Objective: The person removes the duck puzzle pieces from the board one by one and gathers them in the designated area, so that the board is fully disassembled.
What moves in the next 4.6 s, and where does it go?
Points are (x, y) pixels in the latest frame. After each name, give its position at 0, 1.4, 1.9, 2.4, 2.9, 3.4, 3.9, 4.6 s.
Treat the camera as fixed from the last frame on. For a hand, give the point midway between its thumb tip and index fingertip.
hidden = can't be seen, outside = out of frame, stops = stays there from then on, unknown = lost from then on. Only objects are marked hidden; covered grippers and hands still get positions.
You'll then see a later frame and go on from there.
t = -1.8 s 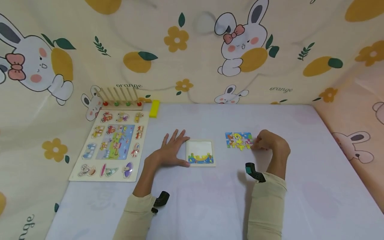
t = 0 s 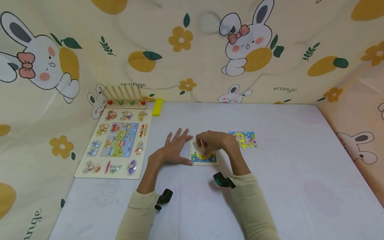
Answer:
blue and green corner puzzle piece: (196, 158) (195, 157) (197, 154) (233, 153) (233, 156) (234, 153) stops
right hand: (205, 152) (201, 157) (202, 149) (237, 149) (240, 160) (241, 155) stops

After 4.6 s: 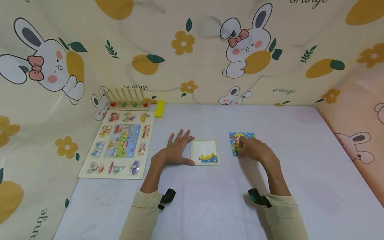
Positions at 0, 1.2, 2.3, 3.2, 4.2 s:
yellow duck belly puzzle piece: (205, 159) (204, 158) (242, 149) (244, 151) (244, 153)
right hand: (242, 152) (214, 160) (249, 149) (253, 149) (254, 155)

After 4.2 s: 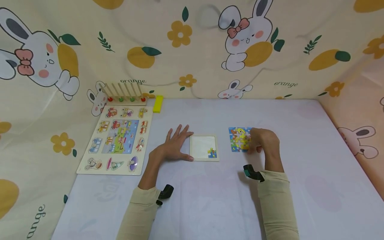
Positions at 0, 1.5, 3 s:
blue and yellow corner puzzle piece: (212, 154) (212, 155) (255, 148)
right hand: (254, 151) (218, 155) (259, 146)

